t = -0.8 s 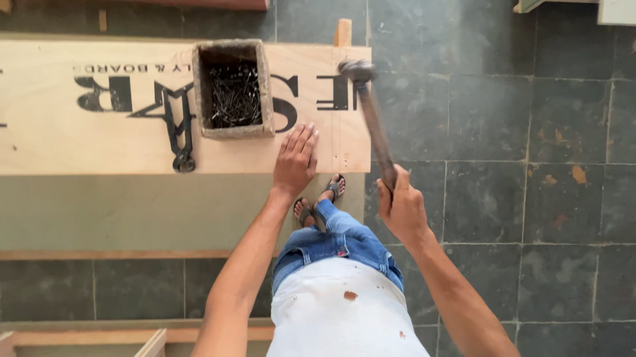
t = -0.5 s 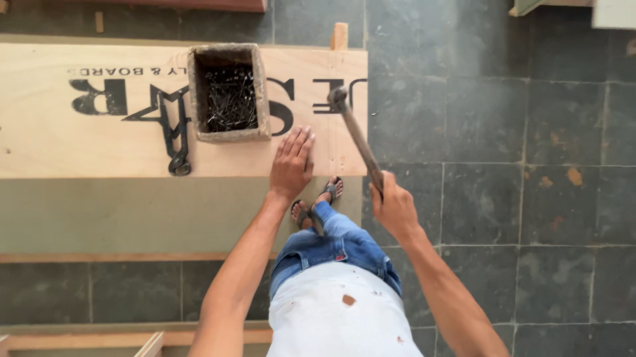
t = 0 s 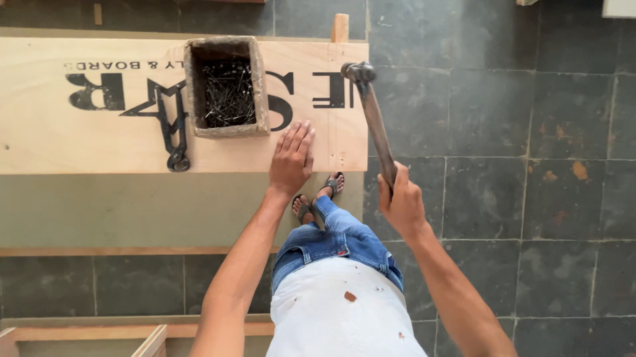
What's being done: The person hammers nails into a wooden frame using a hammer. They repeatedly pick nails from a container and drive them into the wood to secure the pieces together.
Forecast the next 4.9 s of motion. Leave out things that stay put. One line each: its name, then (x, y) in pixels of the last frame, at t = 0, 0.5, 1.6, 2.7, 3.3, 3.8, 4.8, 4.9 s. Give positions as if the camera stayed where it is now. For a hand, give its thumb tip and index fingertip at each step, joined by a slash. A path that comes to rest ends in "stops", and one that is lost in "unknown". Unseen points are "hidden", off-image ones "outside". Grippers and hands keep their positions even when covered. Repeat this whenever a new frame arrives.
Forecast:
ball-peen hammer with wooden handle: (376, 125) (360, 132) (373, 144) (157, 206) (12, 169) outside outside outside
wooden box of nails: (228, 87) (228, 87) (247, 107) (83, 217) outside outside outside outside
left hand: (310, 147)/(313, 127) (310, 149)/(313, 128) (261, 154)/(259, 148) (112, 242)/(121, 236) outside outside outside outside
right hand: (384, 176)/(395, 164) (375, 176)/(384, 167) (362, 162)/(368, 167) (152, 220)/(163, 219) (4, 176)/(19, 179) outside outside outside

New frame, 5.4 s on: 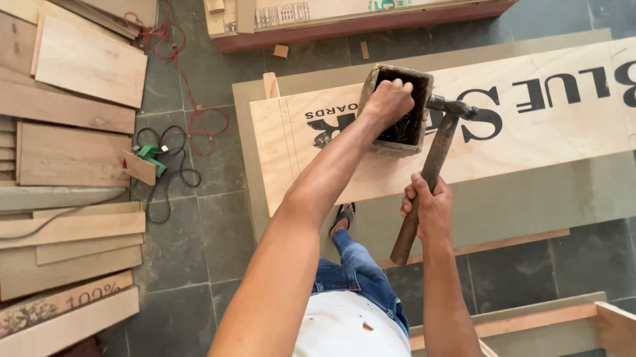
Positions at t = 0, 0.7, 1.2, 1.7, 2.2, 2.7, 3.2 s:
ball-peen hammer with wooden handle: (431, 171) (364, 170) (322, 167) (322, 169) (307, 140) (313, 141) (316, 150)
small bunch of dark nails: hidden (297, 123) (265, 127) (263, 129) (267, 131) stops
left hand: (400, 101)/(398, 102) (296, 112)/(296, 110) (272, 124)/(268, 120) (270, 122)/(267, 118) (274, 125)/(271, 120) stops
right hand: (414, 175)/(416, 180) (351, 176)/(355, 183) (311, 174)/(313, 173) (312, 176)/(318, 182) (310, 164)/(313, 143) (313, 162)/(320, 149) (309, 167)/(318, 157)

